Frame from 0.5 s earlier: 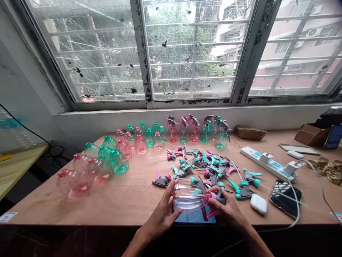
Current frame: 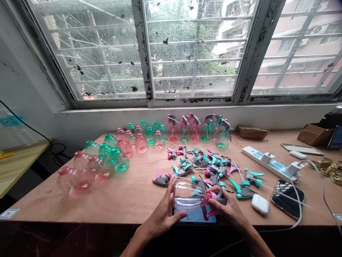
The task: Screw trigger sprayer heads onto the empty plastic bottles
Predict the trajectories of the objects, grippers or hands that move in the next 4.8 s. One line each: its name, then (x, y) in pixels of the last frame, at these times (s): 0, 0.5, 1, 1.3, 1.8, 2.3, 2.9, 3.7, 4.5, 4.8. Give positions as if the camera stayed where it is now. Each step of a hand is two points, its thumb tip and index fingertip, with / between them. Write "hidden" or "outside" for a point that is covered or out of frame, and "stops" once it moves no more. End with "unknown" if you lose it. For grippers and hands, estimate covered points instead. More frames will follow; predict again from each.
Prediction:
clear pink plastic bottle: (189, 196) (187, 194) (187, 186) stops
pink and grey trigger sprayer head: (215, 198) (215, 198) (212, 191) (213, 193) stops
left hand: (184, 213)/(173, 178) (184, 210)/(174, 177) (182, 196)/(174, 171) (182, 198)/(174, 172) (184, 201)/(175, 172) (184, 203)/(172, 172) (185, 206)/(173, 173) (183, 203)/(173, 174) (181, 198)/(174, 174) (183, 202)/(174, 173)
right hand: (208, 199)/(208, 195) (208, 199)/(207, 196) (205, 189)/(205, 188) (207, 192)/(206, 190) (207, 192)/(206, 190) (205, 193)/(205, 191) (206, 194)/(205, 190) stops

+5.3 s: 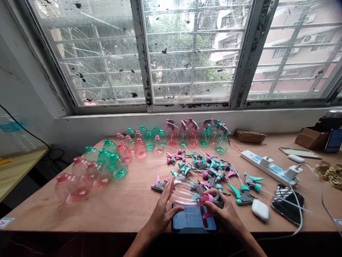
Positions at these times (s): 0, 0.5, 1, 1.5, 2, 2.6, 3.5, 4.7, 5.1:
left hand: (182, 207)/(173, 178) (183, 210)/(173, 178) (182, 208)/(174, 179) (182, 208)/(173, 180) (182, 208)/(173, 179) (184, 210)/(176, 180) (182, 209)/(173, 179) (179, 202)/(177, 188) (178, 203)/(177, 191)
right hand: (205, 202)/(205, 197) (206, 201)/(206, 197) (207, 199)/(206, 196) (207, 198)/(206, 195) (206, 200)/(205, 197) (206, 200)/(206, 196) (205, 201)/(205, 197) (208, 197)/(206, 198) (208, 196)/(207, 199)

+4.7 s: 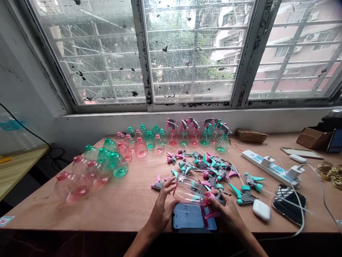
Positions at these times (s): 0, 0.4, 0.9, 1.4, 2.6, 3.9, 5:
clear pink plastic bottle: (189, 191) (189, 191) (187, 193) (186, 196) (209, 142) (211, 145) (211, 145)
pink and grey trigger sprayer head: (215, 201) (216, 201) (215, 202) (214, 202) (215, 130) stops
clear green plastic bottle: (119, 166) (119, 166) (119, 166) (119, 166) (119, 166) (131, 166) (173, 195)
teal and grey trigger sprayer head: hidden hidden hidden hidden (216, 194) (216, 194) (275, 197)
left hand: (179, 201)/(178, 187) (178, 202)/(178, 190) (182, 205)/(176, 180) (183, 211)/(173, 179) (173, 192)/(169, 177) (139, 164)/(130, 154) (177, 209)/(164, 184)
right hand: (208, 197)/(206, 197) (209, 195)/(208, 199) (207, 199)/(205, 198) (206, 205)/(204, 197) (212, 133)/(217, 133) (227, 198)/(227, 192) (268, 202)/(265, 197)

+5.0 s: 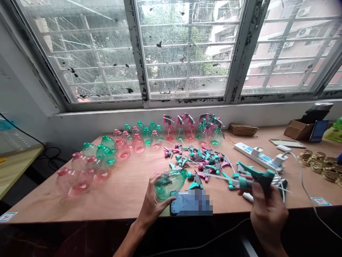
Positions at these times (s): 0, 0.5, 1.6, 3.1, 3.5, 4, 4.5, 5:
clear green plastic bottle: (170, 184) (172, 179) (183, 182) (184, 181) (182, 181) stops
teal and grey trigger sprayer head: (258, 178) (216, 172) (211, 183) (215, 184) (214, 184) stops
left hand: (174, 196)/(162, 175) (174, 192)/(162, 169) (181, 196)/(170, 169) (178, 191)/(171, 169) (179, 191)/(169, 168) (178, 193)/(168, 170) (179, 195)/(167, 169) (181, 197)/(167, 168)
right hand: (252, 184)/(250, 180) (215, 175)/(212, 173) (200, 187)/(198, 181) (202, 186)/(201, 183) (200, 187)/(200, 182) stops

